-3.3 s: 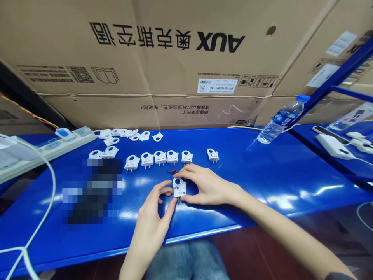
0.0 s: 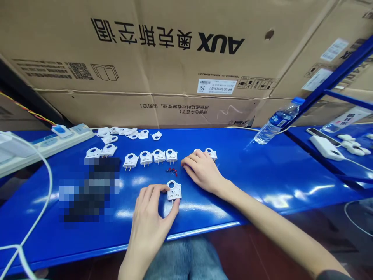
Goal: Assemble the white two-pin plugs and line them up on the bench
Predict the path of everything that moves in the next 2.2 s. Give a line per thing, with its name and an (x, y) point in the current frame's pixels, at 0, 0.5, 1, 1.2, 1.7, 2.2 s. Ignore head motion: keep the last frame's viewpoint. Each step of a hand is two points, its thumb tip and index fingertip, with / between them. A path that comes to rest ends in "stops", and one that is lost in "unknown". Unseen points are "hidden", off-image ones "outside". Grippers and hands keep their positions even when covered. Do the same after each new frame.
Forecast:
right hand: (185, 166)/(183, 166) (177, 178)/(175, 175) (177, 183)/(174, 184) (177, 186)/(175, 186) (178, 187)/(177, 189) (179, 187)/(175, 185)

